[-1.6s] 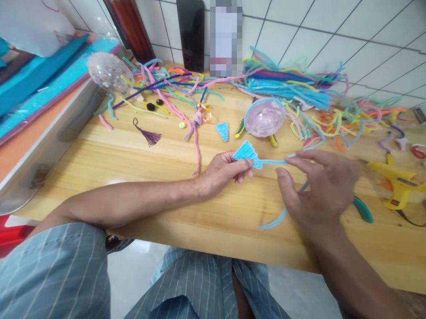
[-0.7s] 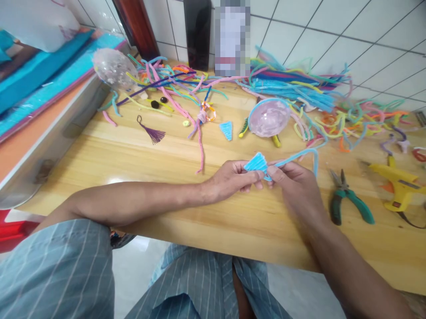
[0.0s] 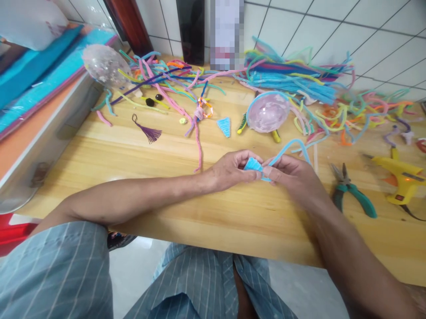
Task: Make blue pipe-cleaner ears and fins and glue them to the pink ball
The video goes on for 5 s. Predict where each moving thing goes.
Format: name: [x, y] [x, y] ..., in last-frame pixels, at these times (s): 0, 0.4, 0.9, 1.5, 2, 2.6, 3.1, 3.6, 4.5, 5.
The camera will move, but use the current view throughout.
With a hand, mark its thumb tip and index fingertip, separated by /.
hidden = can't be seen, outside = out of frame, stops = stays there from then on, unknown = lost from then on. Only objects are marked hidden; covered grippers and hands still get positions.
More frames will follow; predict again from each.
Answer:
yellow hot glue gun: [402, 173] [402, 173] [402, 173] [402, 173] [402, 173] [402, 173] [402, 173] [420, 156] [303, 180] [301, 179]
left hand: [267, 180]/[260, 167] [268, 177]/[259, 171] [270, 179]/[259, 172] [267, 182]/[257, 174] [263, 179]/[257, 173] [266, 177]/[254, 170] [256, 171]/[259, 169] [252, 164]/[256, 161] [254, 159]/[258, 159] [254, 159]/[258, 160]
right hand: [256, 169]/[262, 171] [259, 166]/[266, 170] [257, 168]/[265, 168] [255, 169]/[263, 170] [257, 168]/[265, 169] [263, 170]/[266, 165] [408, 181]/outside [393, 164]/[399, 170] [298, 186]/[294, 179] [295, 185]/[292, 179]

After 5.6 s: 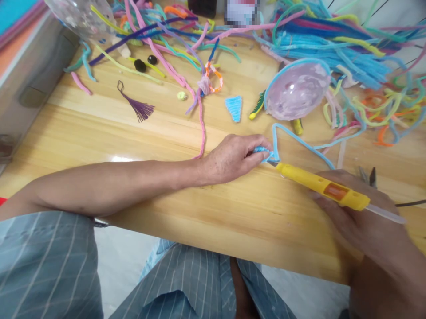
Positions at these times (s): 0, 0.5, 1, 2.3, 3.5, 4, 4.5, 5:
yellow hot glue gun: [326, 187] [327, 188] [327, 188] [327, 188] [400, 177] outside outside outside
left hand: [266, 154]/[270, 156] [267, 154]/[270, 155] [266, 155]/[271, 156] [267, 156]/[271, 157] [272, 154]/[271, 157] [270, 158]/[266, 160] [268, 160]/[266, 161] [267, 161]/[268, 165]
right hand: [312, 191]/[310, 184] [314, 191]/[312, 185] [313, 190]/[311, 184] [313, 192]/[313, 187] [353, 187]/[342, 177] outside unknown

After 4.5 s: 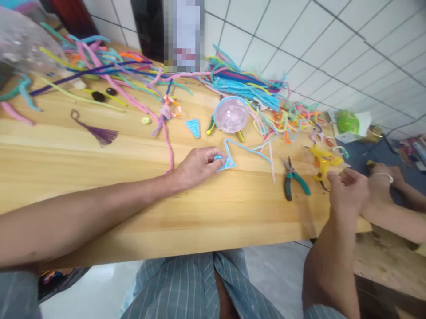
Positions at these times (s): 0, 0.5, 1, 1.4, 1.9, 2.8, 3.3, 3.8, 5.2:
left hand: [224, 161]/[225, 163] [224, 162]/[226, 166] [221, 163]/[228, 165] [225, 161]/[228, 164] [224, 161]/[227, 163] [230, 166]/[227, 166] stops

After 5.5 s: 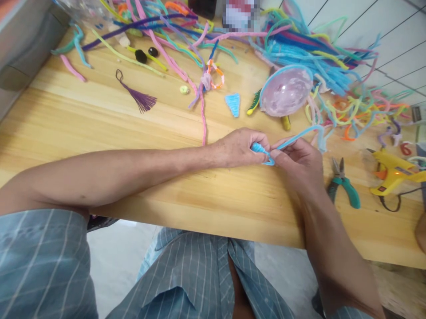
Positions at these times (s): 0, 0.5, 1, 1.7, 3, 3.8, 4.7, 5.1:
blue pipe-cleaner triangle with long tail: [262, 152] [262, 152] [260, 151] [260, 151] [260, 153] [262, 154] [263, 155] [272, 155]
left hand: [269, 159]/[265, 156] [266, 159]/[266, 155] [265, 159]/[264, 154] [272, 163]/[264, 154] [266, 164]/[257, 161] [269, 165]/[258, 162] [275, 167]/[260, 163] [285, 169]/[268, 165]
right hand: [263, 153]/[272, 148] [265, 152]/[273, 148] [262, 154]/[273, 148] [263, 155]/[274, 150] [281, 148]/[274, 147] [278, 147]/[274, 147] [316, 140]/[306, 142] [371, 108]/[370, 91]

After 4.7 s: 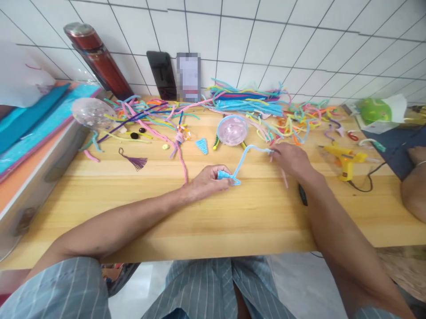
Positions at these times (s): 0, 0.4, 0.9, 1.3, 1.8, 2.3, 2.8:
blue pipe-cleaner triangle with long tail: [228, 177] [230, 176] [232, 178] [232, 173] [231, 169] stops
left hand: [236, 183]/[230, 183] [239, 184]/[232, 184] [242, 186]/[236, 185] [239, 177]/[235, 179] [238, 171]/[234, 174] [237, 169]/[232, 173] [237, 169]/[238, 169]
right hand: [274, 152]/[269, 155] [283, 128]/[279, 119] [246, 170]/[238, 171] [246, 167]/[238, 170] [244, 171]/[239, 170] [239, 174]/[237, 173] [234, 177]/[238, 172]

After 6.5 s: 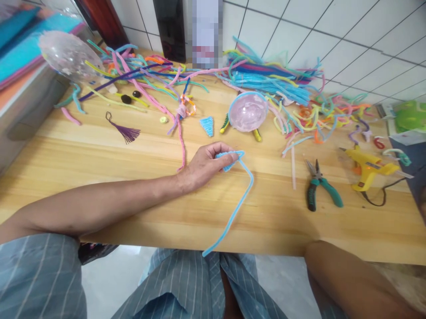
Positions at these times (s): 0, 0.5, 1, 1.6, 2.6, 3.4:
left hand: [243, 156]/[233, 159] [242, 156]/[233, 158] [238, 148]/[234, 155] [241, 154]/[238, 162] stops

